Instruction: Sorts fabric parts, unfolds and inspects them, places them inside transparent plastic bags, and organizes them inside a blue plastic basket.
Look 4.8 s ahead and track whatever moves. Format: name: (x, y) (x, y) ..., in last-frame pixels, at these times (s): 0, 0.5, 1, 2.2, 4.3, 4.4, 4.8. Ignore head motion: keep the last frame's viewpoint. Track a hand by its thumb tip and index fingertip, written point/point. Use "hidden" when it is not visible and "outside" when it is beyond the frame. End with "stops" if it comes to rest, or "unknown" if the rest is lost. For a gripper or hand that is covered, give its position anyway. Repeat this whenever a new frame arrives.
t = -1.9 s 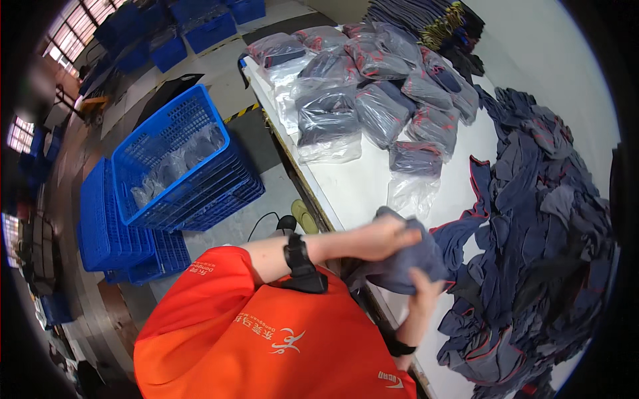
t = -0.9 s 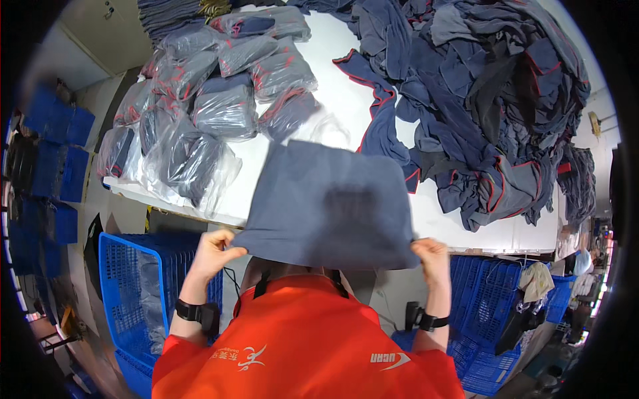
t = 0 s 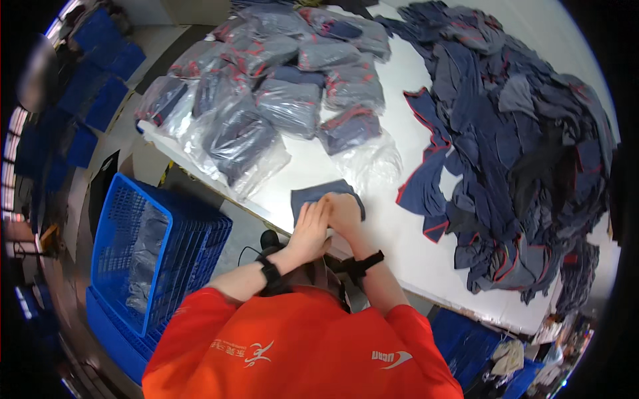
plain blue-gray fabric piece: (326, 199) (335, 221) (275, 209) hidden hidden hidden hidden
clear plastic bag of folded fabric: (241, 146) (219, 149) (213, 167) (199, 255) (183, 247) stops
left hand: (326, 233)/(328, 206) (248, 191)/(242, 175) (253, 202)/(254, 186) (221, 238)/(222, 231) (176, 243)/(181, 247) (177, 239)/(181, 243) (132, 270)/(132, 267)
right hand: (327, 212)/(327, 199) (334, 215)/(333, 198) (277, 184)/(268, 179) (239, 214)/(239, 216) (185, 231)/(185, 229) (186, 231)/(186, 230) (181, 247)/(183, 242)

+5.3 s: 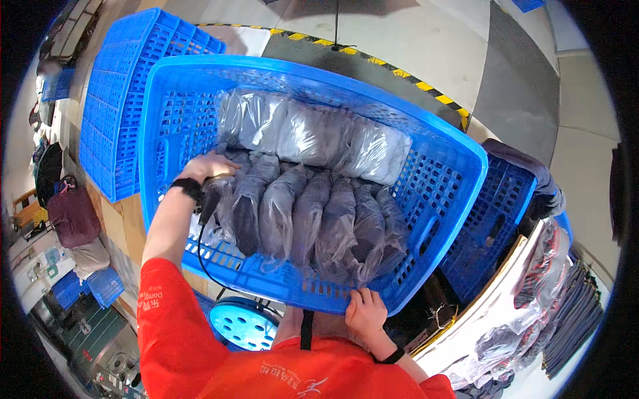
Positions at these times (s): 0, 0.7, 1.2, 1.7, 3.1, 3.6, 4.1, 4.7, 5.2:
left hand: (234, 172)/(236, 167) (337, 201)/(337, 192) (386, 210)/(376, 200) (357, 221)/(375, 199) (388, 390)/(388, 390) outside outside outside outside
right hand: (352, 300)/(353, 293) (344, 295)/(349, 296) (339, 291)/(344, 289) (485, 359)/(490, 360) (381, 396)/outside outside outside outside unknown

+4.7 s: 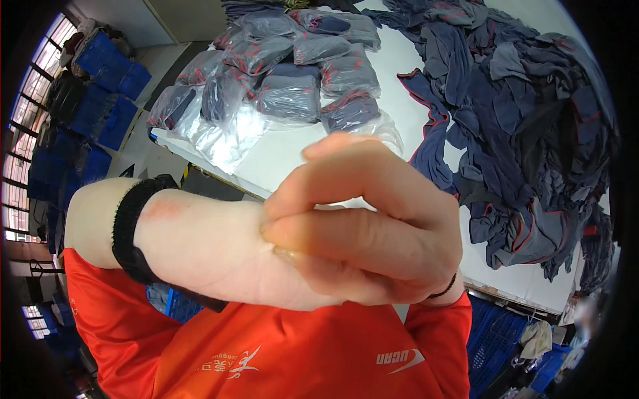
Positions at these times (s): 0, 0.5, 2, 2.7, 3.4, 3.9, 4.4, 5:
plain navy fabric piece: hidden hidden hidden hidden hidden (478, 152) (475, 286) (385, 223)
left hand: (328, 266)/(346, 282) (288, 305)/(296, 294) (332, 84)/(328, 82) (312, 45)/(323, 47) (152, 63)/(177, 19) (199, 110)/(221, 90) (420, 229)/(436, 226) (354, 182)/(369, 181)
right hand: (308, 260)/(306, 225) (163, 287)/(197, 271) (487, 334)/(494, 342) (458, 153)/(467, 140) (474, 134)/(477, 134) (489, 182)/(492, 166) (487, 278)/(479, 269) (452, 235)/(441, 224)

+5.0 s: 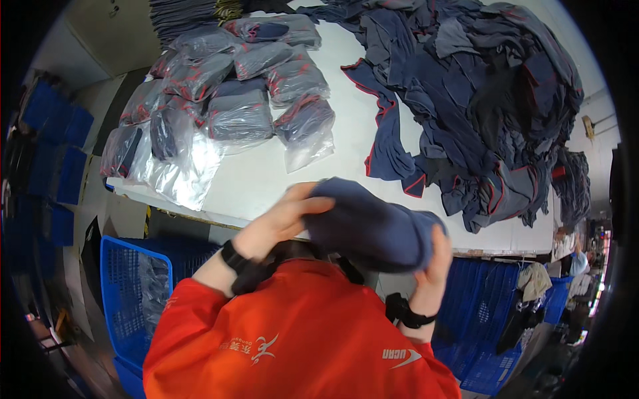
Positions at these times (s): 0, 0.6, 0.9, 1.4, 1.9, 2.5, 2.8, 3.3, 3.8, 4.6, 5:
plain navy fabric piece: (371, 229) (378, 173) (357, 215) (331, 175) (339, 205) (342, 205) (341, 207) (342, 204) stops
clear plastic bag of navy fabric: (168, 133) (168, 133) (168, 133) (168, 133) (168, 133) (168, 133) (169, 127) (177, 127) (146, 194) (193, 154) (257, 171)
left hand: (334, 200)/(346, 193) (289, 181)/(280, 170) (283, 238)/(283, 234) (347, 215)/(349, 205) (213, 179)/(196, 167) (210, 165)/(199, 162) (178, 143)/(166, 136) (127, 153)/(126, 144) (174, 163)/(176, 152) (134, 183)/(146, 175) (259, 179)/(257, 174)
right hand: (436, 223)/(422, 214) (502, 230)/(500, 214) (409, 279)/(408, 274) (355, 225)/(371, 204) (325, 198)/(335, 203) (337, 226)/(321, 188) (334, 226)/(319, 191) (332, 221)/(324, 187) (327, 220)/(319, 187) (326, 220)/(321, 187) (328, 221)/(328, 197)

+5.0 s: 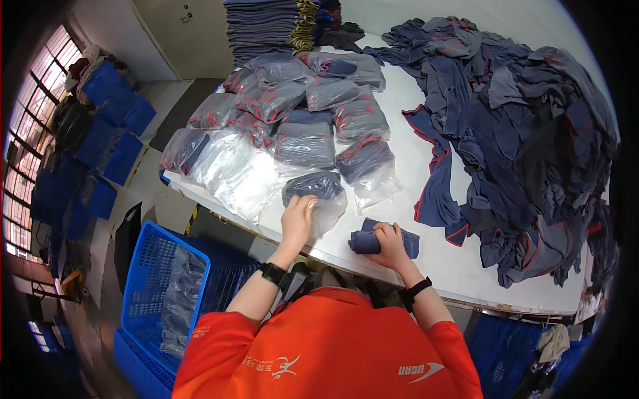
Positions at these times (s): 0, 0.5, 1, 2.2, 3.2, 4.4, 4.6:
plain navy fabric piece: (383, 240) (342, 252) hidden hidden hidden hidden hidden
clear plastic bag of navy fabric: (315, 198) (317, 204) (321, 208) (293, 205) (300, 203) (317, 203) (317, 203)
plain navy fabric piece: hidden hidden hidden (450, 97) (463, 98) (413, 270) (433, 293)
left hand: (315, 205)/(313, 200) (306, 235)/(310, 227) (344, 231)/(347, 231) (318, 226)/(315, 223) (328, 221)/(324, 218) (391, 271)/(393, 256) (362, 251)/(362, 233)
right hand: (371, 255)/(375, 234) (327, 268)/(321, 241) (349, 211)/(349, 216) (455, 128)/(457, 129) (494, 97)/(489, 94) (452, 283)/(443, 263) (510, 277)/(511, 260)

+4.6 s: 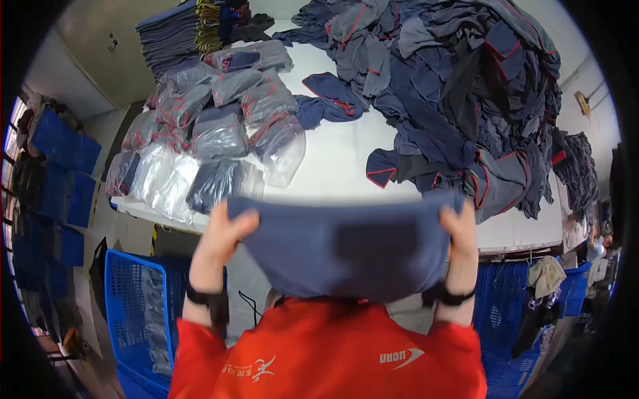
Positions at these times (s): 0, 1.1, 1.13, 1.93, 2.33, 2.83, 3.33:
clear plastic bag of navy fabric: (222, 187) (222, 187) (222, 187) (212, 188) (207, 196) (209, 214) (207, 271)
plain navy fabric piece: (344, 247) (313, 196) (310, 196) (332, 190) (260, 219) hidden hidden
left hand: (256, 218)/(258, 202) (339, 237)/(341, 223) (335, 233)/(335, 219) (255, 212)/(238, 203) (239, 221)/(237, 212) (245, 229)/(244, 218) (250, 277)/(251, 266)
right hand: (441, 215)/(438, 197) (329, 234)/(339, 208) (335, 239)/(344, 214) (330, 193)/(323, 190) (272, 225)/(263, 212) (263, 214)/(259, 199) (262, 248)/(262, 244)

